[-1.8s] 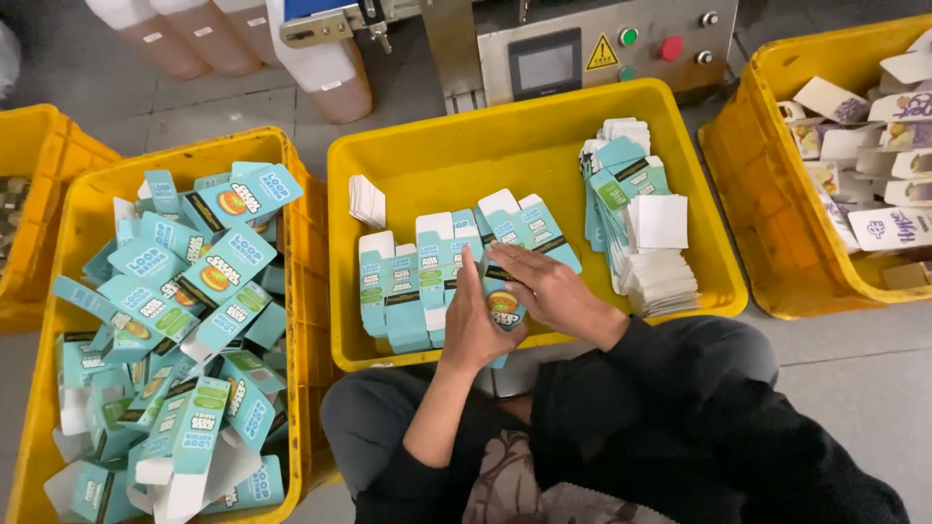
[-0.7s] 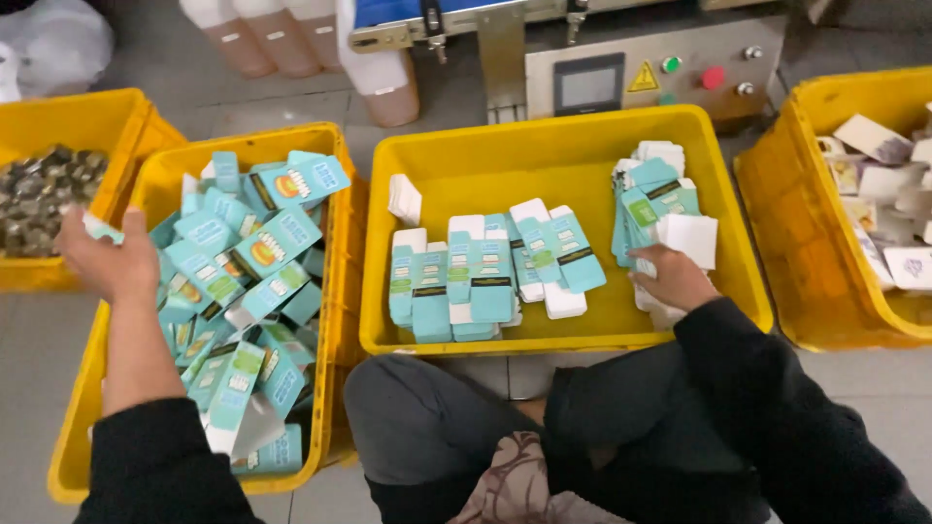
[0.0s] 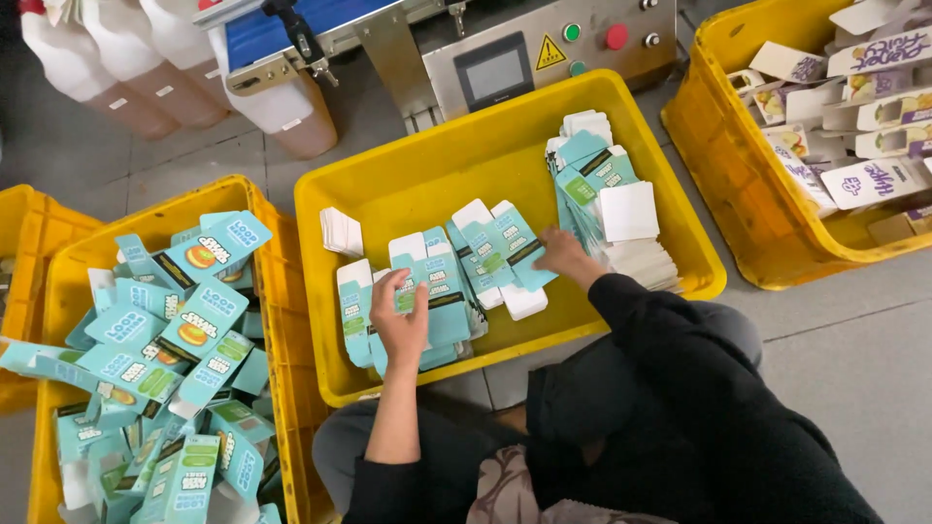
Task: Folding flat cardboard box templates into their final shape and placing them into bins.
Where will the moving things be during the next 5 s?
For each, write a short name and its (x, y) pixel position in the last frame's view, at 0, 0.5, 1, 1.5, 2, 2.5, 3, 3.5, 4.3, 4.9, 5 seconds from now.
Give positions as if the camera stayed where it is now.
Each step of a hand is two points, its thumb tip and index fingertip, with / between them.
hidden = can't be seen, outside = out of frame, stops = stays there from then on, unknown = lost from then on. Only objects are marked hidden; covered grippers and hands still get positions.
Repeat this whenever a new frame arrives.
teal printed carton: (515, 252) (505, 278) (469, 299) (475, 320) (466, 312) (460, 310) (455, 305) (467, 290) (472, 293) (397, 288) (396, 290)
left hand: (422, 283)/(409, 269) (513, 328)/(468, 251) (471, 293)/(461, 279) (471, 296)/(457, 272) (468, 287)/(444, 261) (491, 315)/(445, 267) (487, 316)/(439, 268) (495, 311)/(449, 262) (497, 314)/(452, 259) (361, 267)/(406, 259) (361, 268)/(407, 261)
right hand: (528, 266)/(543, 239) (512, 258)/(504, 262) (472, 286)/(464, 237) (481, 272)/(477, 271) (479, 273)/(495, 212) (477, 288)/(484, 282) (470, 293)/(468, 255) (484, 258)/(477, 252) (477, 285)/(457, 258) (627, 222)/(619, 184) (626, 220)/(624, 181)

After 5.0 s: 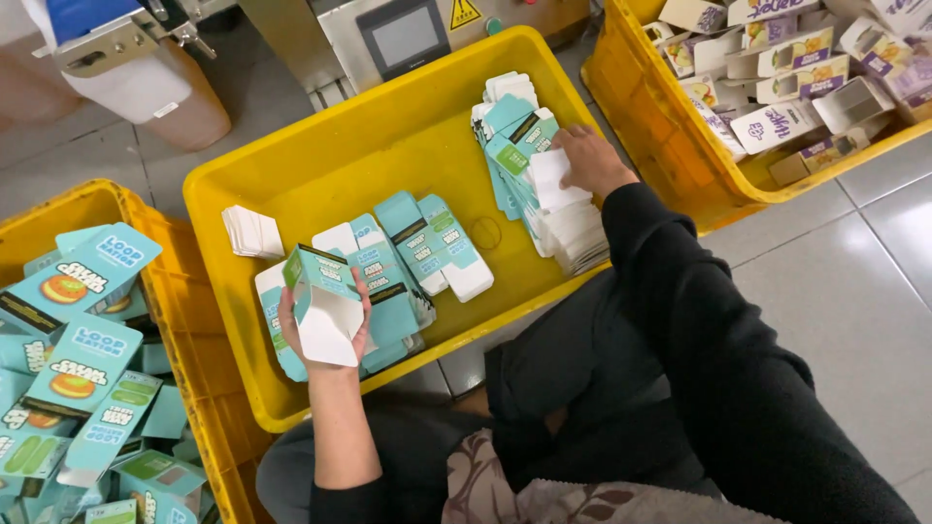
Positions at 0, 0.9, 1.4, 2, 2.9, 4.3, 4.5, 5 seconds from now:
teal printed carton: (325, 297) (327, 302) (332, 304) (331, 301) (332, 302) (343, 285) (345, 278) (340, 276)
white paper insert: (556, 179) (465, 212) (432, 253) (439, 234) (441, 241) (282, 336) hidden hidden
left hand: (278, 278)/(333, 260) (275, 281)/(329, 258) (277, 283)/(332, 261) (277, 283)/(332, 261) (273, 280)/(335, 262) (302, 275)/(345, 261) (303, 271)/(347, 260) (298, 268)/(345, 259)
right hand: (562, 186)/(555, 146) (484, 201)/(487, 183) (448, 233)/(449, 240) (449, 206)/(446, 207) (463, 253)/(446, 233) (332, 328)/(321, 332) (339, 305)/(336, 310) (341, 287)/(329, 285)

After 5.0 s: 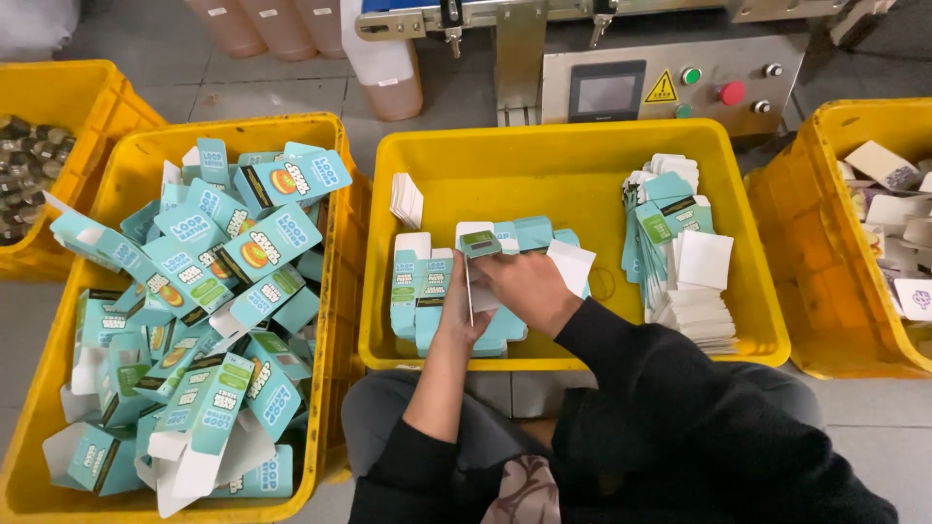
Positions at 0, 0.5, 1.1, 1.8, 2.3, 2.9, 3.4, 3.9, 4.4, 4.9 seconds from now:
teal printed carton: (479, 268) (303, 161) (211, 168) stops
teal printed carton: (533, 234) (533, 234) (533, 234) (533, 234) (533, 234) (533, 234) (533, 234) (533, 234) (570, 272) (570, 270)
white paper insert: (571, 266) (571, 266) (571, 266) (563, 269) (758, 269) (716, 287) stops
stack of flat teal carton templates: (536, 239) (536, 239) (536, 239) (536, 239) (536, 239) (536, 239) (536, 239) (536, 239) (572, 272) (576, 267)
left hand: (455, 246)/(488, 255) (254, 178)/(271, 186) (523, 311)/(520, 284) (480, 295)/(474, 282) (483, 298)/(479, 284) (482, 296)/(478, 285) (490, 294)/(486, 284) (492, 299)/(488, 288) (572, 268)/(540, 266) (588, 264)/(549, 274)
right hand: (494, 274)/(486, 267) (611, 307)/(600, 296) (671, 262)/(670, 251) (578, 264)/(584, 247) (725, 221)/(719, 214) (630, 250)/(660, 216) (559, 299)/(560, 286) (567, 280)/(568, 280) (585, 282)/(588, 283) (597, 284)/(594, 285)

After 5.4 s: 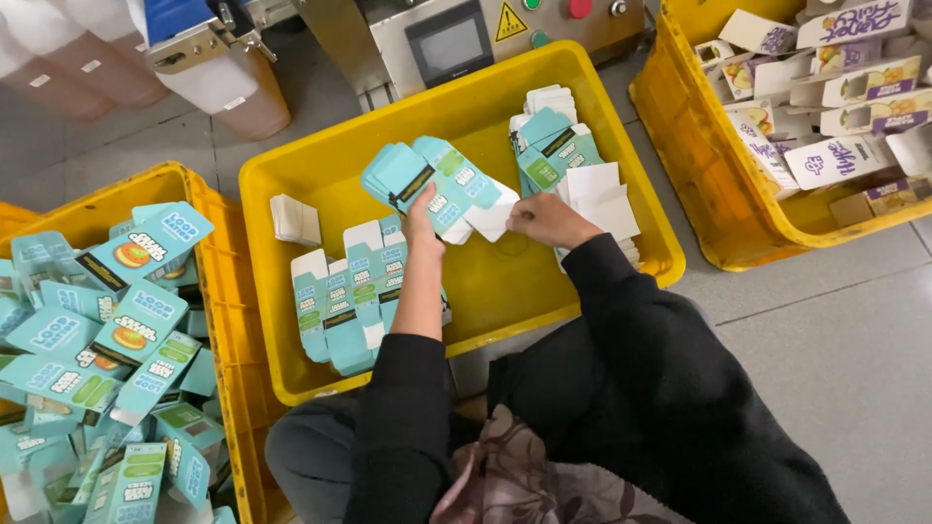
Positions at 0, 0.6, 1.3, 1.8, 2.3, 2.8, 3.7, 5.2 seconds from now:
teal printed carton: (444, 186) (470, 263) (475, 254) (457, 232) (403, 274) (409, 269) (439, 311) (443, 296)
stack of flat teal carton templates: (433, 189) (466, 267) (420, 290) stops
left hand: (434, 177)/(426, 192) (470, 250)/(445, 257) (408, 270)/(391, 249) (423, 283)/(408, 249) (441, 283)/(399, 273) (423, 273)/(414, 257) (425, 287)/(414, 266) (467, 319)/(403, 249)
right hand: (513, 225)/(515, 228) (564, 196)/(563, 179) (486, 266)/(516, 250) (488, 230)/(493, 223) (464, 259)/(467, 261) (417, 332)/(419, 246) (444, 265)/(442, 268) (451, 259)/(430, 250)

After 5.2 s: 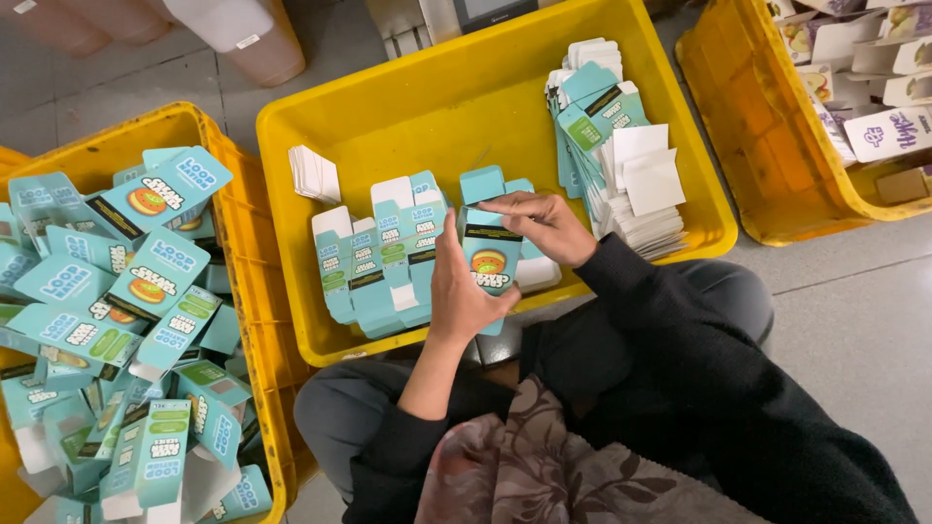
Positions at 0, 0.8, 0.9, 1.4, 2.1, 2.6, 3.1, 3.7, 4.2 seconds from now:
teal printed carton: (491, 259) (488, 260) (485, 257) (370, 240) (386, 242) (398, 222) (427, 230) (436, 225) (431, 224)
white paper insert: (652, 182) (652, 182) (652, 182) (640, 192) (503, 224) (510, 225) (482, 206) (430, 232) hidden
left hand: (515, 283)/(452, 207) (518, 275)/(444, 201) (520, 274)/(442, 199) (346, 235)/(366, 227) (355, 230)/(376, 226) (369, 238)/(396, 233) (395, 224)/(422, 223) stops
right hand: (501, 220)/(480, 209) (490, 235)/(466, 211) (484, 238)/(464, 211) (643, 170)/(643, 158) (514, 211)/(515, 220) (529, 239)/(513, 210) (511, 226)/(490, 189) (453, 251)/(421, 238) (432, 235)/(425, 248)

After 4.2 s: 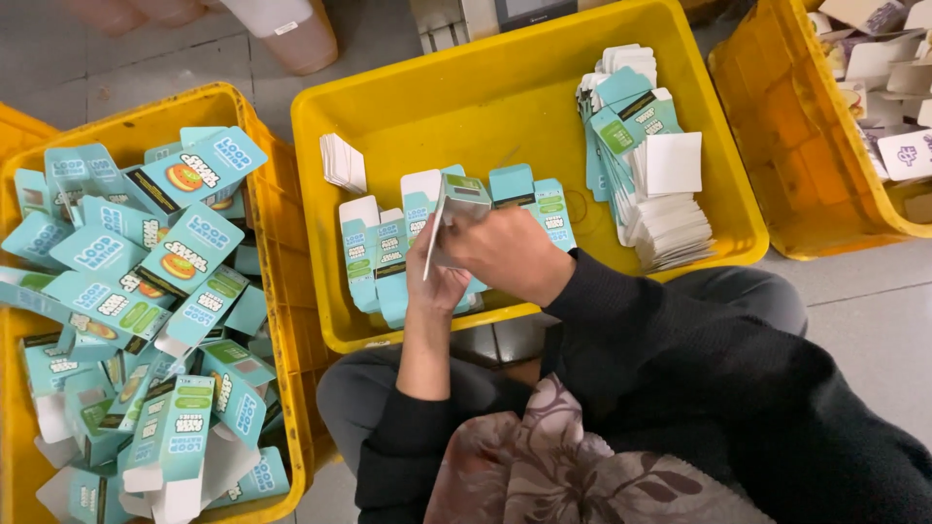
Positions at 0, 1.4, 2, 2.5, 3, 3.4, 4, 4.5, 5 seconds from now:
teal printed carton: (459, 215) (201, 165) outside (132, 385) stops
teal printed carton: (530, 201) (530, 201) (530, 201) (530, 201) (517, 205) (483, 239) (494, 229) (487, 228) (507, 255)
left hand: (426, 213)/(450, 214) (173, 182)/(206, 194) outside (303, 231)/(270, 228) (501, 223)/(490, 210) (454, 247)/(484, 218) (493, 221)/(477, 231) (526, 239)/(451, 214) (491, 234)/(473, 196)
right hand: (466, 225)/(458, 237) (571, 248)/(560, 232) (563, 258)/(552, 239) (539, 227)/(547, 210) (538, 207)/(545, 197) (520, 243)/(520, 236) (521, 230)/(513, 194) (522, 228)/(523, 175) (523, 228)/(515, 182)

